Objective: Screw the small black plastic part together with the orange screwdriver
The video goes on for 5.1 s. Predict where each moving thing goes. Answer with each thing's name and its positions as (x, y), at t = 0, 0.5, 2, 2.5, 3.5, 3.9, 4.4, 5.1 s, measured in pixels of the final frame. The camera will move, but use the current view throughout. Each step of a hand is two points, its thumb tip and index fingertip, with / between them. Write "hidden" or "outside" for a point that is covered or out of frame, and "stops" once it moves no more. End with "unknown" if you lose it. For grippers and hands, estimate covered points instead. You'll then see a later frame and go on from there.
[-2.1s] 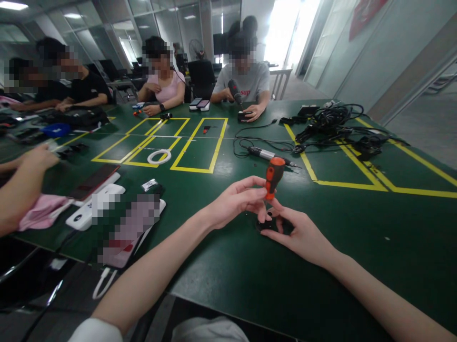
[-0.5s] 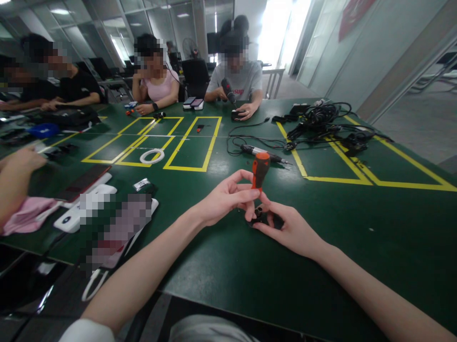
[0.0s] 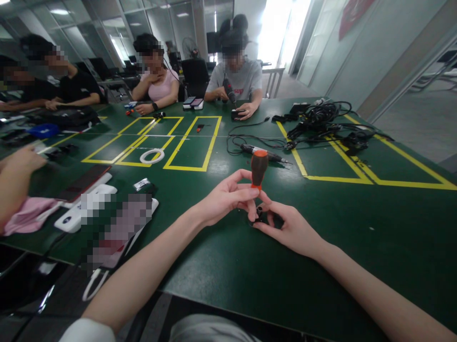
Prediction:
orange and black screwdriver: (258, 176) (263, 179) (265, 179) (263, 178) (262, 177) (267, 180) (264, 179) (260, 179)
left hand: (262, 190)/(259, 183) (265, 192)/(260, 186) (250, 174)/(258, 186) (252, 177)/(263, 184) (256, 180)/(269, 190) (256, 181)/(268, 188) (266, 196)/(267, 192) (265, 194)/(261, 187)

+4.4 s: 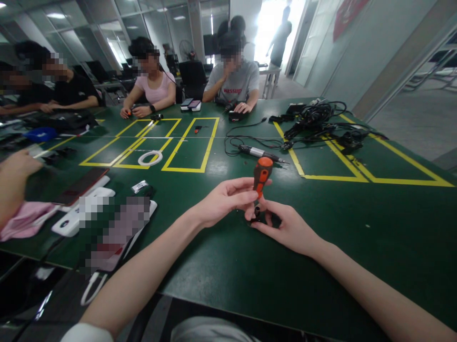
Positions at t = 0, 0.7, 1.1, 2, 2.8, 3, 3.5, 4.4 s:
left hand: (263, 196)/(264, 192) (261, 194)/(258, 187) (250, 177)/(265, 193) (262, 188)/(248, 186) (255, 188)/(267, 154) (260, 189)/(268, 155) (265, 182)/(260, 178) (263, 181)/(263, 176)

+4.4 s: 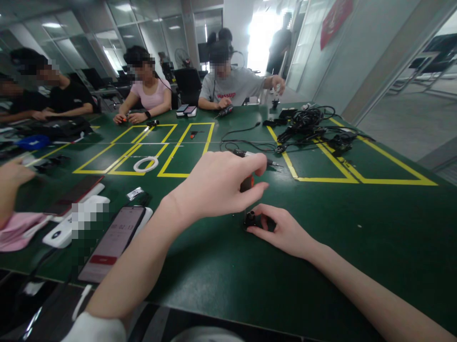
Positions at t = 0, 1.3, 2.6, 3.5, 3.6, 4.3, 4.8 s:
left hand: (256, 186)/(256, 181) (256, 191)/(263, 180) (261, 192)/(263, 180) (261, 191)/(265, 180) (259, 190)/(264, 181) (257, 194)/(271, 171) (253, 190)/(272, 161)

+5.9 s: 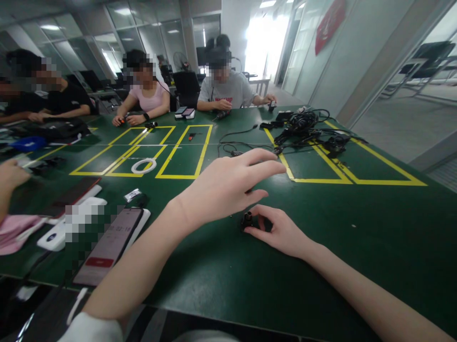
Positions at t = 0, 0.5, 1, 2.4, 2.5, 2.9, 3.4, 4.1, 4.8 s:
left hand: (263, 188)/(281, 176) (259, 191)/(303, 187) (275, 189)/(266, 182) (251, 189)/(321, 155) (255, 186)/(321, 148) (279, 193)/(265, 183) (263, 184)/(314, 162) (252, 180)/(326, 158) (261, 187)/(270, 193)

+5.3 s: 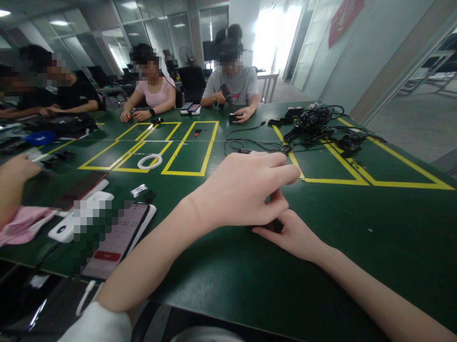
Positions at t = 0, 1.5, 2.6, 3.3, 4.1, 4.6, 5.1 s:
small black plastic part: (271, 226) (262, 222) stops
left hand: (280, 190)/(278, 190) (269, 172)/(272, 180) (260, 155)/(263, 184) (264, 155)/(267, 184) (271, 161)/(272, 179) (265, 154)/(264, 176) (266, 153)/(271, 180)

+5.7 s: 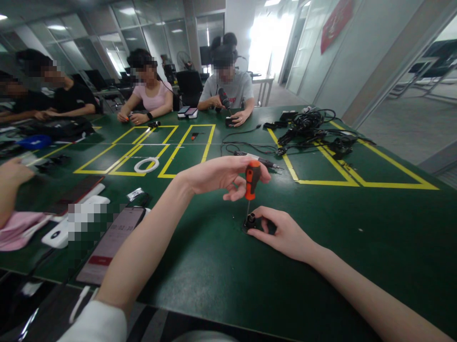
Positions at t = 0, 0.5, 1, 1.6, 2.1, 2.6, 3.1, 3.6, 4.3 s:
left hand: (257, 161)/(266, 180) (257, 177)/(271, 177) (258, 170)/(272, 177) (258, 175)/(268, 176) (258, 162)/(262, 185) (257, 158)/(265, 184) (251, 160)/(259, 188) (253, 179)/(264, 183) (266, 185)/(263, 192)

